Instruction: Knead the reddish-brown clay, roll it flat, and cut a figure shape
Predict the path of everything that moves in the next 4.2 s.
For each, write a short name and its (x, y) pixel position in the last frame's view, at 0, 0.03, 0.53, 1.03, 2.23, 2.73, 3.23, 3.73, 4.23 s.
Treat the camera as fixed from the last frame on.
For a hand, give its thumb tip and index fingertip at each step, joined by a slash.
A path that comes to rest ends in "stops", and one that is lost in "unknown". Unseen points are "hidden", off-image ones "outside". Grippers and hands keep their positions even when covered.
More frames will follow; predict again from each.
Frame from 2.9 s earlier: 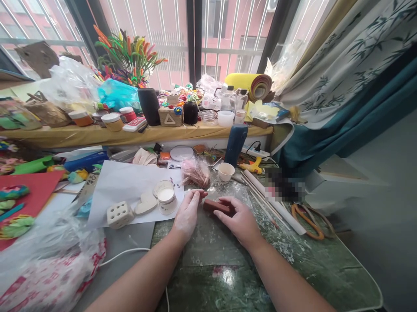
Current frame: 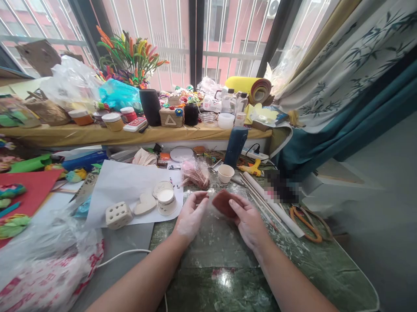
reddish-brown clay block: (225, 205) (230, 199) (218, 210) (218, 211) (220, 210) (225, 211) (226, 201) (219, 208) (218, 208)
left hand: (209, 197)/(208, 194) (207, 195)/(207, 193) (199, 192)/(202, 194) (210, 199)/(213, 195) (221, 215)/(217, 207) (223, 216)/(222, 208) (210, 198)/(209, 193) (210, 197)/(208, 194) (217, 211)/(214, 199)
right hand: (233, 200)/(228, 192) (235, 200)/(231, 189) (222, 217)/(223, 198) (215, 222)/(221, 196) (222, 222)/(221, 201) (227, 217)/(223, 209) (228, 205)/(226, 196) (218, 214)/(216, 206) (219, 214)/(219, 202)

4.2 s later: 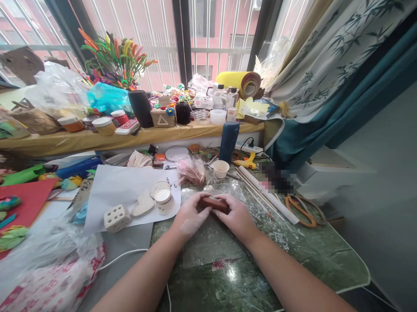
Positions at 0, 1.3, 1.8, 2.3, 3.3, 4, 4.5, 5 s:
reddish-brown clay block: (214, 205) (217, 203) (218, 203) (218, 201) (218, 201) (220, 197) (212, 202) (220, 202)
left hand: (213, 207)/(210, 196) (211, 204)/(208, 191) (214, 207)/(209, 200) (202, 194)/(202, 190) (212, 205)/(210, 193) (206, 197)/(205, 192) (215, 206)/(213, 197) (208, 197)/(204, 189)

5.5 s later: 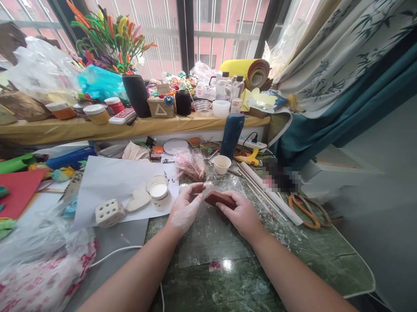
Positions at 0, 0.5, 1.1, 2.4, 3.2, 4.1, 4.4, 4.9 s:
left hand: (204, 196)/(204, 186) (210, 202)/(207, 195) (204, 194)/(204, 190) (211, 201)/(207, 190) (199, 190)/(202, 187) (214, 205)/(209, 190) (206, 194)/(204, 187) (210, 201)/(208, 193)
right hand: (218, 205)/(215, 198) (218, 208)/(219, 190) (219, 202)/(217, 192) (220, 204)/(215, 197) (216, 204)/(214, 199) (219, 203)/(219, 195) (217, 204)/(217, 199) (216, 209)/(214, 197)

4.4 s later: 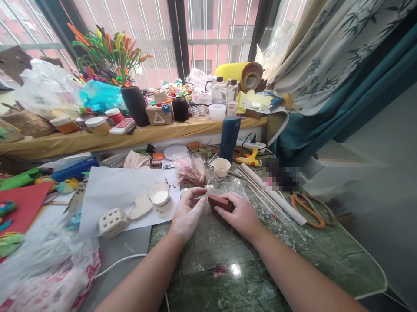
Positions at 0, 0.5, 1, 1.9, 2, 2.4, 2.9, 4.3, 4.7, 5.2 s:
reddish-brown clay block: (219, 204) (215, 203) (219, 203) (220, 207) (220, 203) (222, 201) (218, 205) (215, 202) (208, 204) (195, 218)
left hand: (207, 198)/(205, 191) (212, 205)/(210, 196) (202, 195)/(203, 193) (213, 206)/(211, 197) (212, 203)/(209, 199) (202, 194)/(202, 191) (212, 206)/(209, 189) (214, 208)/(210, 198) (210, 202)/(199, 186) (192, 192)/(202, 189)
right hand: (219, 208)/(219, 202) (218, 212)/(215, 200) (217, 208)/(217, 205) (216, 212)/(215, 203) (217, 211)/(218, 198) (221, 206)/(223, 204) (218, 211)/(217, 205) (218, 211)/(214, 204) (210, 219)/(208, 201) (220, 205)/(218, 206)

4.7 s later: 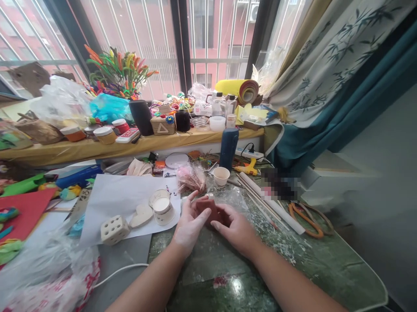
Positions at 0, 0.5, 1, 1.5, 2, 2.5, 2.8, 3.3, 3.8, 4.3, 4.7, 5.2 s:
reddish-brown clay block: (209, 211) (196, 225) (208, 217) (219, 210) (217, 213) (229, 204) (222, 209) (219, 212) (221, 211) (226, 208) (221, 210) (213, 212)
left hand: (211, 210)/(200, 194) (194, 200)/(203, 197) (188, 197)/(204, 195) (189, 197)/(198, 201) (213, 212)/(209, 200) (205, 203)/(203, 199) (203, 202)/(203, 200) (206, 205)/(203, 199) (211, 211)/(209, 202) (201, 201)/(202, 199) (211, 209)/(208, 200) (211, 210)/(209, 206)
right hand: (211, 227)/(209, 209) (221, 213)/(219, 214) (207, 230)/(210, 205) (217, 219)/(213, 206) (215, 221)/(215, 207) (228, 206)/(227, 203) (221, 214)/(220, 208) (217, 217)/(217, 213) (221, 215)/(219, 207) (220, 212)/(219, 207) (218, 215)/(218, 209) (216, 218)/(212, 209)

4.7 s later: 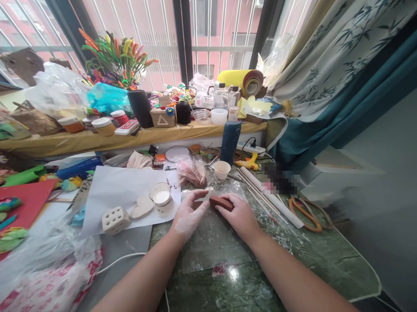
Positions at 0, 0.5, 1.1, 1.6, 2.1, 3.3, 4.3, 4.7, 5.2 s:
reddish-brown clay block: (221, 203) (213, 204) (213, 216) (212, 208) (188, 200) hidden (194, 213) (207, 214) (200, 210)
left hand: (210, 202)/(208, 193) (211, 202)/(209, 198) (216, 208)/(214, 204) (211, 203)/(209, 200) (196, 195)/(201, 189) (217, 221)/(218, 190) unknown
right hand: (218, 207)/(217, 202) (216, 211)/(212, 201) (219, 212)/(215, 204) (214, 215)/(210, 205) (220, 206)/(216, 204) (226, 199)/(205, 191) (199, 216)/(205, 191) (213, 210)/(208, 194) (201, 218)/(204, 194)

